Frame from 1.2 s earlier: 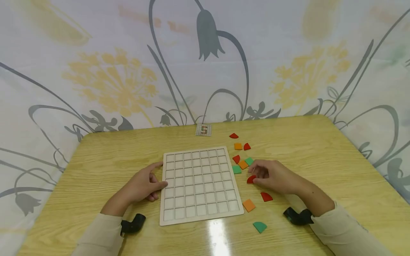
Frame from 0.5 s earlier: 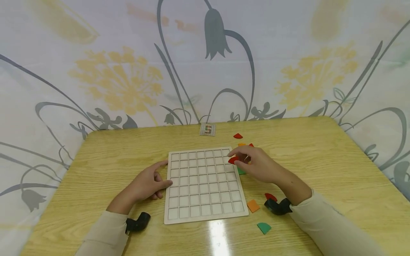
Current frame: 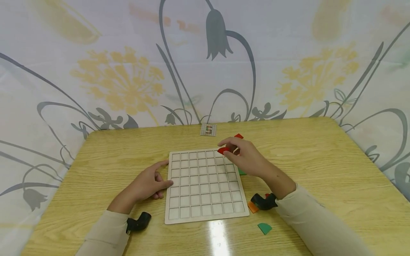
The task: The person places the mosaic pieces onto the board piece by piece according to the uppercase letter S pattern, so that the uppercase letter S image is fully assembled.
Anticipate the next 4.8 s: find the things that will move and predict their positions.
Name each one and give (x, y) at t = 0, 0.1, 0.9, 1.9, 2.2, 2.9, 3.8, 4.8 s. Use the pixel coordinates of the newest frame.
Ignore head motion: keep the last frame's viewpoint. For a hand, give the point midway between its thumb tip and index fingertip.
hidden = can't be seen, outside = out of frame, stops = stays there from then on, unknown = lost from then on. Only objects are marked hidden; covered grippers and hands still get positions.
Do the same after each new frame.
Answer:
red quarter-circle mosaic piece: (224, 151) (220, 148) (213, 142) (210, 156) (210, 158) (210, 161) stops
right hand: (222, 150) (220, 148) (214, 142) (212, 156) (213, 158) (212, 159) stops

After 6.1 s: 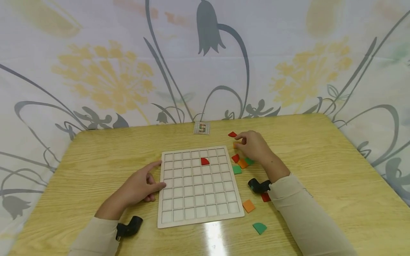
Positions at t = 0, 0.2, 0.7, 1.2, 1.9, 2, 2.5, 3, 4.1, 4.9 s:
orange square mosaic piece: (236, 145) (237, 144) (237, 146) (237, 145) (204, 148) (200, 150) (197, 157) (197, 163) stops
right hand: (235, 142) (235, 144) (237, 146) (236, 144) (205, 150) (201, 152) (198, 158) (197, 163) (197, 162) (199, 158)

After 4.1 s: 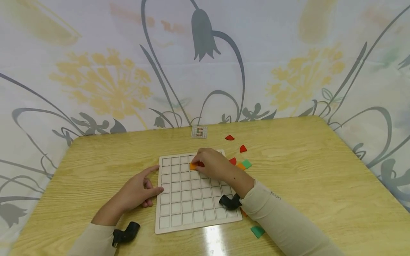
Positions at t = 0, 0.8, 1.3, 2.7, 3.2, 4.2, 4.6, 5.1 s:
red quarter-circle mosaic piece: (229, 138) (229, 138) hidden (228, 141) (229, 143) (225, 143) (224, 138) (214, 139)
right hand: (195, 166) (196, 161) (216, 141) (230, 141) (230, 143) (228, 143) (222, 136) (211, 139)

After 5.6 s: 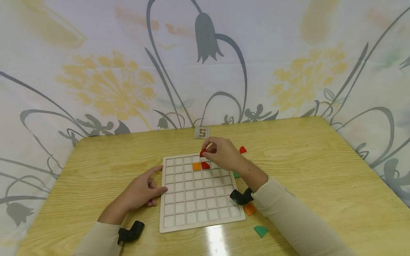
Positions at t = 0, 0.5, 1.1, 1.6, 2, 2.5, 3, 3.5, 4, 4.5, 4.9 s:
red quarter-circle mosaic piece: (203, 152) (193, 157) (187, 164) (187, 166) stops
right hand: (204, 153) (195, 158) (189, 162) (189, 164) (190, 165) (189, 167) (190, 168) (189, 167) (201, 160) (227, 164) (235, 167)

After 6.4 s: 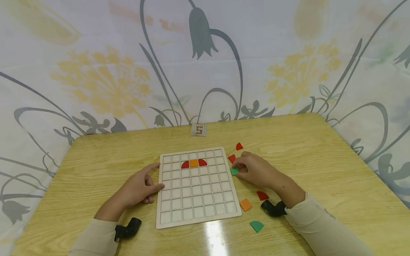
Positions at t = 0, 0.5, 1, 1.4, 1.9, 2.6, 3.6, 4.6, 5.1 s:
green square mosaic piece: (234, 171) (235, 170) (219, 165) (200, 165) (183, 166) (185, 172) stops
right hand: (235, 172) (235, 171) (219, 166) (201, 166) (184, 167) (185, 172) (184, 172) (201, 162) (224, 149)

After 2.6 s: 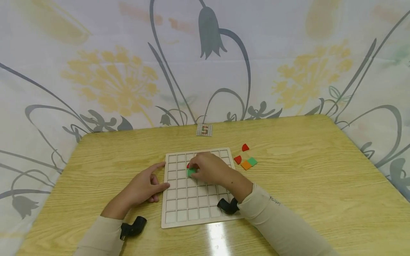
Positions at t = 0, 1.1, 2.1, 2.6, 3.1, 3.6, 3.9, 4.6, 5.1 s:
right hand: (191, 172) (190, 172) (207, 163) (230, 150) (242, 146) (245, 146) (245, 147) (242, 150) (242, 147)

